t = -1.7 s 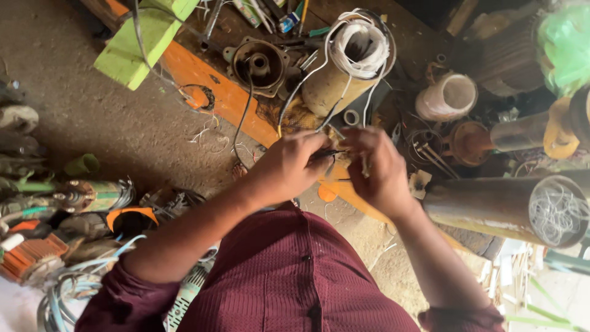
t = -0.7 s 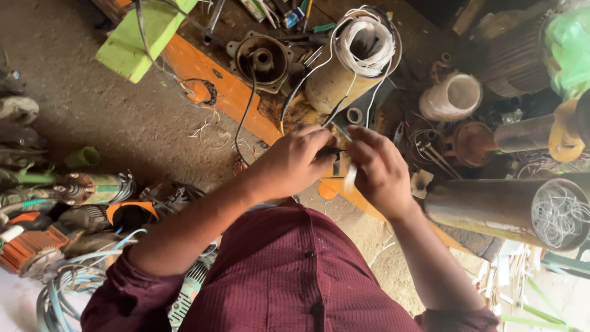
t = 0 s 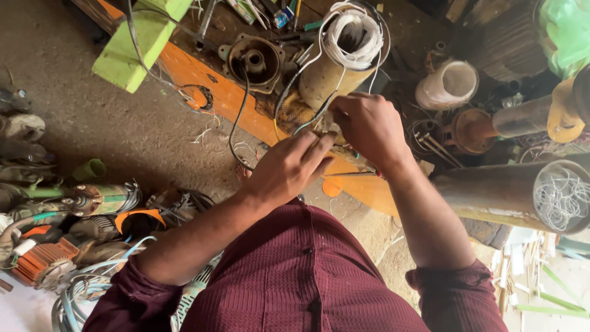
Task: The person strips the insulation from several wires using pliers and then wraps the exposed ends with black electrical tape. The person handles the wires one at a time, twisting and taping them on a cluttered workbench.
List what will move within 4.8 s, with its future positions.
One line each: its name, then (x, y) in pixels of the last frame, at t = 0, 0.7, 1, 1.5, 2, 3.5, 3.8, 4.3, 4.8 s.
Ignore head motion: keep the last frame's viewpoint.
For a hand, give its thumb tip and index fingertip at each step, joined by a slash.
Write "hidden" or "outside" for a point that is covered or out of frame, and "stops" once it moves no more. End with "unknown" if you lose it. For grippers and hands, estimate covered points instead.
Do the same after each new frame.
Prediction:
white wire with black taped splice: (336, 141) (332, 146) (334, 141) (333, 147) (333, 144) (329, 144) (332, 145) (324, 139) (327, 138)
clear tape strip: (332, 129) (335, 133) (328, 128) (348, 159) (329, 114) hidden (333, 126) (333, 125) (336, 147)
left hand: (330, 158)/(328, 135) (323, 152)/(324, 141) (329, 150)/(326, 139) (324, 151)/(322, 145) (323, 156)/(322, 144) (321, 153)/(324, 148) (321, 156)/(323, 143) (327, 148)/(323, 139) (324, 142)/(319, 126)
right hand: (336, 112)/(334, 106) (339, 120)/(335, 114) (332, 116)/(329, 107) (335, 151)/(339, 147) (328, 101)/(332, 95) (335, 155)/(335, 149) (344, 123)/(338, 112) (362, 141)/(367, 121) (343, 153)/(339, 155)

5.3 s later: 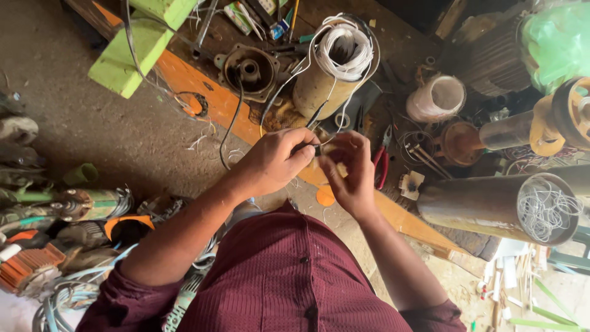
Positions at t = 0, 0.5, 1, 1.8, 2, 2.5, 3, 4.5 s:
white wire with black taped splice: (317, 146) (318, 140) (317, 137) (317, 133) (319, 135) (320, 140) (322, 135) (328, 134)
clear tape strip: (330, 150) (323, 152) (321, 130) (321, 134) hidden hidden hidden hidden
left hand: (311, 149)/(313, 143) (312, 143)/(312, 138) (310, 147)/(307, 140) (311, 151)/(307, 142) (313, 153)/(316, 142) (311, 147)/(307, 140) (317, 147)/(313, 141) (325, 148)/(318, 135)
right hand: (324, 158)/(341, 135) (325, 168)/(326, 157) (329, 125)/(329, 121) (329, 130)/(325, 124) (325, 131)/(319, 122) (330, 138)/(329, 136) (332, 141)/(327, 130) (332, 131)/(325, 122)

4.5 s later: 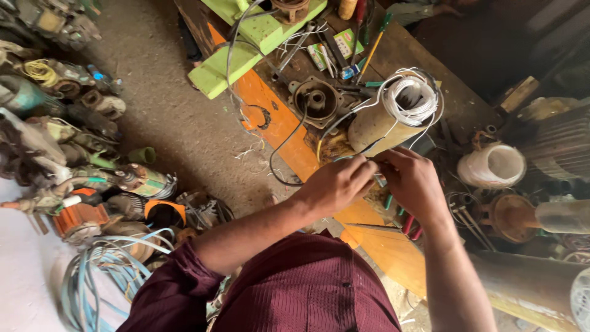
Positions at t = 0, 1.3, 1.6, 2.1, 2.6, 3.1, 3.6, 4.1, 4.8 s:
black electrical tape roll: (389, 160) (389, 160) (389, 160) (389, 160) (389, 160) (366, 217) (343, 216) (429, 193) (352, 189)
white wire with black taped splice: (378, 168) (374, 175) (387, 186) (366, 173) (351, 180) (357, 183) (357, 183) (363, 178) (363, 172)
left hand: (372, 180)/(369, 165) (373, 178)/(372, 173) (376, 177)/(373, 177) (373, 172)/(362, 168) (328, 185)/(329, 170) (345, 206)/(352, 186) (333, 204)/(337, 192) (339, 184)/(340, 171) (336, 172)/(339, 153)
right hand: (382, 165)/(378, 156) (389, 183)/(391, 177) (381, 195)/(378, 196) (368, 210)/(365, 220) (386, 162)/(390, 150) (361, 227)/(365, 223) (338, 227)/(345, 223) (438, 209)/(426, 184) (351, 195)/(351, 195)

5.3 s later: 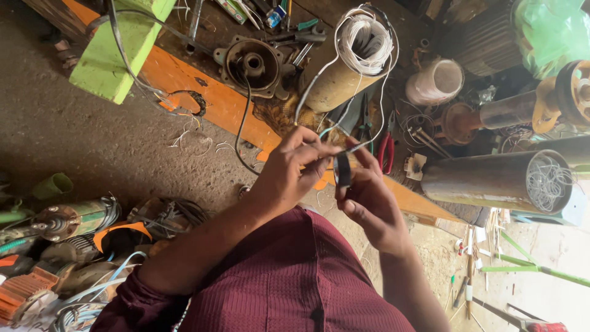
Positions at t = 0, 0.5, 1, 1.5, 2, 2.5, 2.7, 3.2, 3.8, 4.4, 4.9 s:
black electrical tape roll: (342, 170) (339, 163) (333, 138) (346, 126) (347, 163) (326, 122) (337, 150) (328, 126) (334, 126) (352, 151) (337, 139)
white wire with black taped splice: (354, 148) (346, 152) (352, 153) (361, 143) (350, 150) (341, 137) (345, 142) (345, 141) (347, 134) (363, 132) (353, 135)
left hand: (328, 161)/(333, 147) (331, 156)/(323, 151) (341, 148)/(323, 153) (350, 148)/(340, 148) (340, 154)/(330, 147) (333, 136)/(323, 139) (333, 144)/(319, 142) (336, 138)/(328, 142) (334, 134)/(315, 131) (345, 155)/(343, 148) (340, 136)/(327, 136)
right hand: (346, 204)/(341, 183) (344, 170)/(352, 157) (344, 172)/(355, 155) (366, 159)/(375, 143) (359, 166)/(371, 161) (339, 164)/(349, 159) (344, 161)/(353, 155) (340, 160)/(349, 154) (360, 146)/(369, 143) (382, 133)/(385, 126) (346, 149)/(353, 144)

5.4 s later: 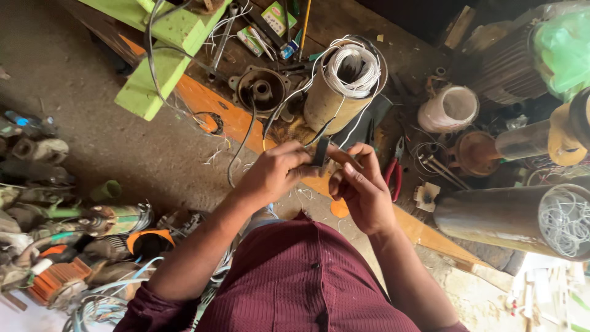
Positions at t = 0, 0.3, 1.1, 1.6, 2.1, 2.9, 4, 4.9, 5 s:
black electrical tape roll: (321, 152) (316, 143) (326, 153) (316, 137) (332, 147) (361, 167) (313, 190) stops
white wire with black taped splice: (336, 151) (328, 152) (330, 143) (335, 143) (337, 161) (340, 153) (319, 169) stops
left hand: (316, 170)/(313, 160) (323, 151)/(307, 159) (317, 143)/(313, 151) (320, 151)/(304, 152) (338, 156)/(323, 154) (336, 162)/(329, 154) (298, 183)/(296, 172) (298, 186)/(295, 178) (298, 184)/(294, 178)
right hand: (350, 168)/(352, 157) (326, 178)/(333, 171) (334, 170)/(343, 169) (357, 151)/(357, 146) (335, 171)/(326, 159) (379, 153)/(368, 154) (302, 205)/(313, 196) stops

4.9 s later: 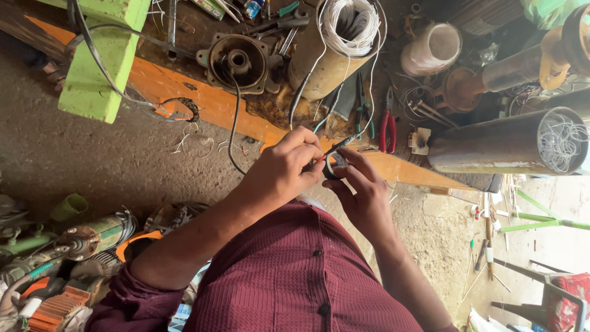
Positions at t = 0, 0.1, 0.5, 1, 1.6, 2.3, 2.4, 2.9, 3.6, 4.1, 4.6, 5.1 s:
black electrical tape roll: (336, 166) (335, 167) (341, 171) (333, 163) (336, 162) (330, 164) (336, 151) (332, 152) (343, 152) (334, 138) (324, 121) (340, 120)
white wire with black taped splice: (341, 145) (341, 145) (334, 129) (338, 140) (335, 136) (334, 139) (349, 137) (343, 133) (354, 134) (354, 138) (346, 130) (356, 129)
left hand: (322, 165)/(318, 158) (321, 163)/(316, 157) (312, 147)/(308, 141) (322, 162)/(318, 150) (315, 156)/(309, 145) (313, 155)/(316, 142) (320, 162)/(320, 146) (318, 151)/(318, 137) (327, 153)/(321, 147) (341, 141)/(330, 139) (334, 129)/(319, 135) (345, 141)/(328, 132)
right hand: (327, 182)/(335, 171) (328, 180)/(335, 168) (334, 187)/(338, 175) (325, 181)/(334, 171) (336, 175)/(335, 173) (342, 189)/(329, 173) (336, 183)/(330, 156) (354, 156)/(363, 129) (360, 162)/(368, 149) (339, 155)/(346, 149) (342, 150)/(349, 140) (365, 136)/(369, 128)

